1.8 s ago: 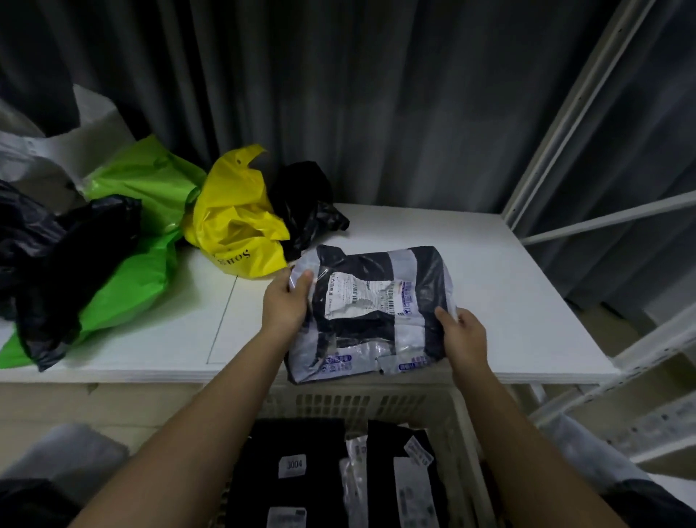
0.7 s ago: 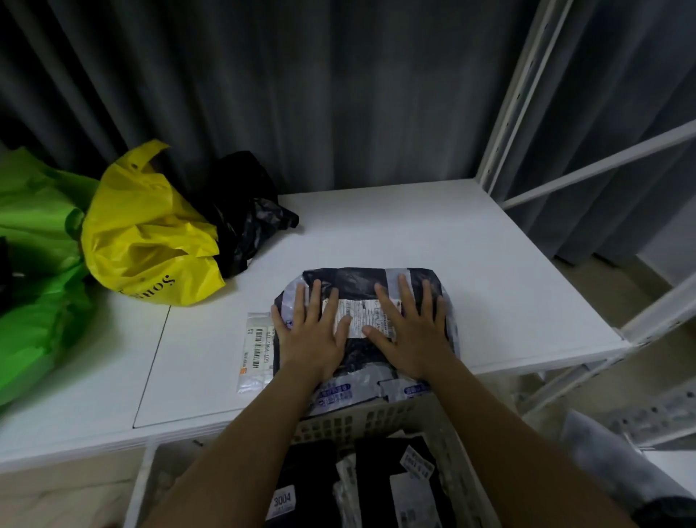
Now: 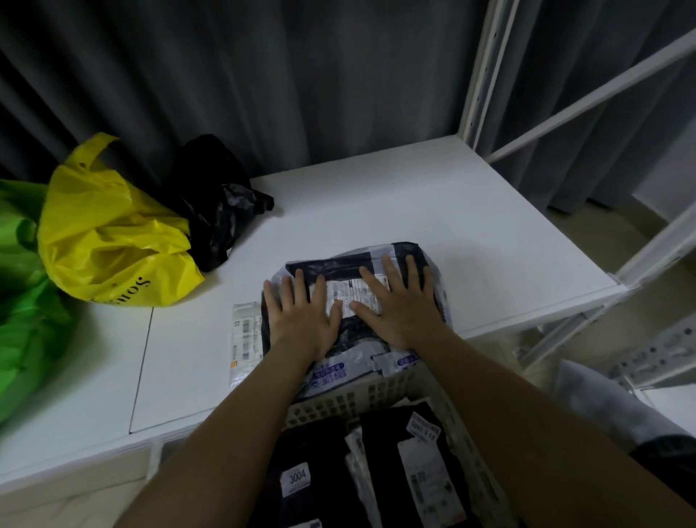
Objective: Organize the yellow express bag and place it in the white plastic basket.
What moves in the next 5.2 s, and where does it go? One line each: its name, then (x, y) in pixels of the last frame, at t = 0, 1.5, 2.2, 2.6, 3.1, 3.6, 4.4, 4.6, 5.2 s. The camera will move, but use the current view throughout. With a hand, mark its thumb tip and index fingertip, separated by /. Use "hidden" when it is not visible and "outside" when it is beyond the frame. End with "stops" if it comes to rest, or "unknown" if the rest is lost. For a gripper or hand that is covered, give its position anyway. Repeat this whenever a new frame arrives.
black and gray striped mailer bag: (355, 314) (355, 318) (315, 320) (279, 346) (292, 322) (300, 325) (308, 322) (308, 318) (324, 322)
small white labeled packet: (246, 342) (248, 316) (174, 313) (202, 283) (302, 325) (305, 329) (302, 325) (301, 321) (311, 319)
left hand: (338, 297)/(319, 267) (256, 323)/(228, 312) (130, 308)/(128, 304) (153, 272)/(151, 263) (300, 330)/(276, 290) (304, 337)/(280, 302) (310, 336)/(280, 279) (309, 331)/(276, 284) (145, 333)/(143, 305)
right hand: (352, 304)/(364, 263) (360, 326)/(364, 286) (321, 337)/(327, 297) (281, 276)/(294, 242) (310, 315)/(322, 273) (310, 330)/(323, 286) (292, 321)/(301, 271) (292, 319)/(306, 273) (217, 321)/(212, 290)

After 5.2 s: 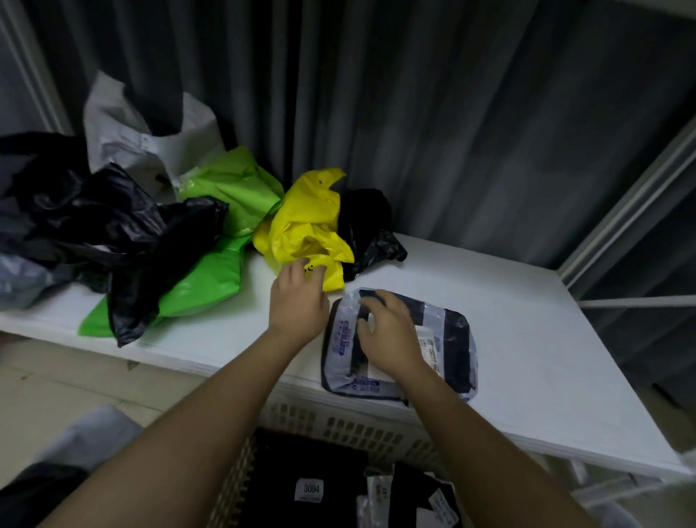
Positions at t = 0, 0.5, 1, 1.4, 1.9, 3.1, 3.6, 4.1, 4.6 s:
yellow express bag: (307, 226) (304, 227) (328, 217) (398, 202) (439, 264) (394, 340) (386, 345) stops
left hand: (317, 301)/(316, 282) (295, 253)/(263, 227) (307, 232)/(280, 205) (379, 246)/(319, 216) (422, 306)/(371, 259) (311, 332)/(322, 315) (319, 332)/(317, 304) (385, 332)/(379, 300) (380, 341)/(375, 310)
right hand: (362, 317)/(362, 294) (336, 257)/(342, 232) (369, 222)/(368, 220) (456, 209)/(460, 208) (451, 315)/(450, 306) (473, 384)/(486, 339) (371, 332)/(391, 298) (393, 330)/(400, 298) (382, 343)/(395, 314)

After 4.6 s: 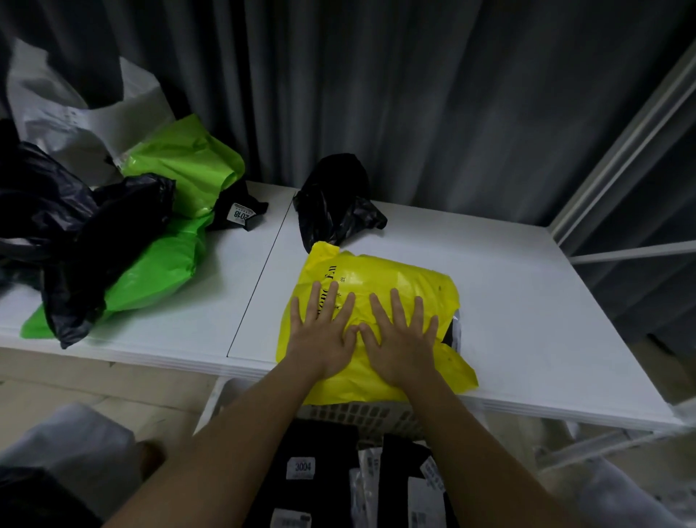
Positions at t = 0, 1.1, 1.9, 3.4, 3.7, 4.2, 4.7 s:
yellow express bag: (370, 324) (368, 327) (377, 323) (374, 333) (368, 338) (389, 308) (379, 311)
left hand: (357, 321)/(352, 288) (354, 329)/(347, 300) (373, 334)/(350, 320) (369, 283)/(349, 253) (372, 279)/(364, 242) (366, 235)/(372, 194) (338, 205)/(341, 193)
right hand: (359, 323)/(374, 291) (355, 330)/(371, 302) (402, 349)/(409, 333) (457, 300)/(478, 278) (465, 292)/(455, 289) (473, 240)/(460, 236) (479, 245)/(475, 235)

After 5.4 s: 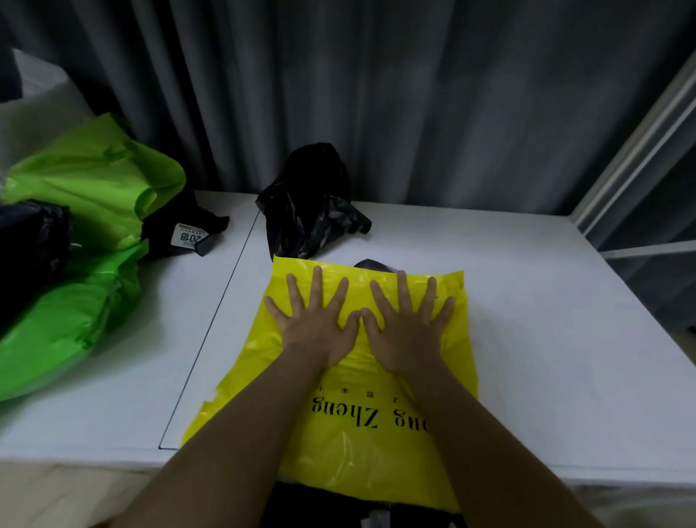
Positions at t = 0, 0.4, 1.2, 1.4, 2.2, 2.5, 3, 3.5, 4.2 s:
yellow express bag: (357, 376) (352, 375) (347, 384) (344, 382) (346, 374) (344, 377) (346, 378) (343, 369) (345, 385)
left hand: (360, 308)/(344, 273) (359, 310)/(343, 277) (343, 384)/(333, 338) (340, 383)/(331, 337) (335, 400)/(315, 351) (318, 428)/(304, 373) (334, 369)/(309, 323) (337, 354)/(326, 312) (309, 381)/(290, 331)
right hand: (363, 309)/(374, 279) (362, 310)/(374, 281) (353, 421)/(376, 355) (349, 419)/(376, 354) (352, 411)/(378, 354) (338, 441)/(370, 371) (343, 386)/(371, 325) (338, 366)/(359, 318) (363, 425)/(380, 350)

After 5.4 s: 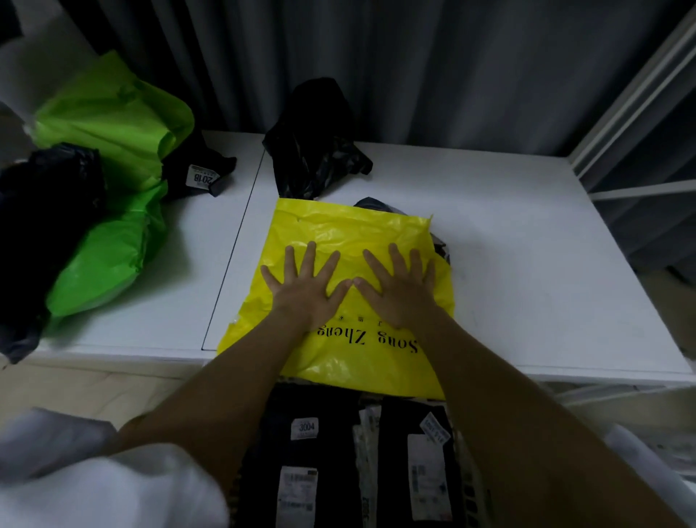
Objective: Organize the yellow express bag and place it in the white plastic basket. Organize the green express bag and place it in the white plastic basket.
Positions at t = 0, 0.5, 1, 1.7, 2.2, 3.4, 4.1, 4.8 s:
black and gray striped mailer bag: (375, 205) (375, 205) (375, 205) (375, 205) (375, 205) (312, 465) (308, 483) (299, 439)
small white labeled packet: hidden hidden hidden (375, 295) (375, 295) (306, 472) (304, 466) (299, 469)
yellow express bag: (346, 296) (355, 294) (348, 317) (306, 503) (350, 486) stops
left hand: (351, 280)/(337, 248) (291, 277)/(249, 260) (235, 316)/(236, 315) (212, 519)/(204, 479) (268, 401)/(268, 401) (232, 501)/(234, 495) outside/(293, 459) (212, 401)/(215, 392)
right hand: (356, 281)/(368, 250) (421, 315)/(467, 293) (453, 360)/(458, 358) (397, 522)/(394, 497) (407, 407)/(410, 410) (336, 504)/(369, 451) outside/(317, 483) (252, 403)/(258, 393)

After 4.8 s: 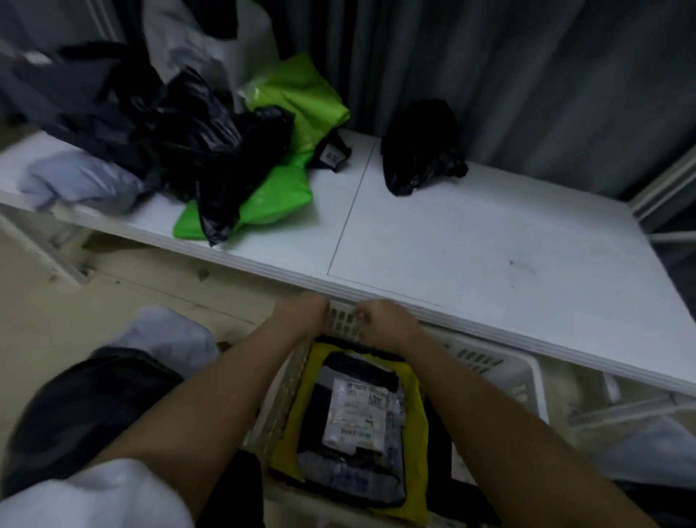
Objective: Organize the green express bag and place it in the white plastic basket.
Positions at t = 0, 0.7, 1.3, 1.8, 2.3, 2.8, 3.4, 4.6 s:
crumpled black express bag: (228, 152) (228, 152) (230, 87) (404, 110) (494, 196) (517, 240) (517, 237) (448, 246)
left hand: (324, 311)/(321, 309) (238, 163)/(191, 96) (202, 63)/(195, 60) (377, 98)/(376, 82) (465, 207)/(498, 209) (520, 221)/(490, 182) (535, 172)/(576, 171) (437, 199)/(427, 174)
right hand: (356, 318)/(355, 316) (274, 179)/(271, 177) (297, 153)/(298, 144) (436, 108)/(457, 112) (599, 213)/(606, 185) (625, 201)/(636, 185) (624, 235)/(640, 192) (523, 236)/(527, 244)

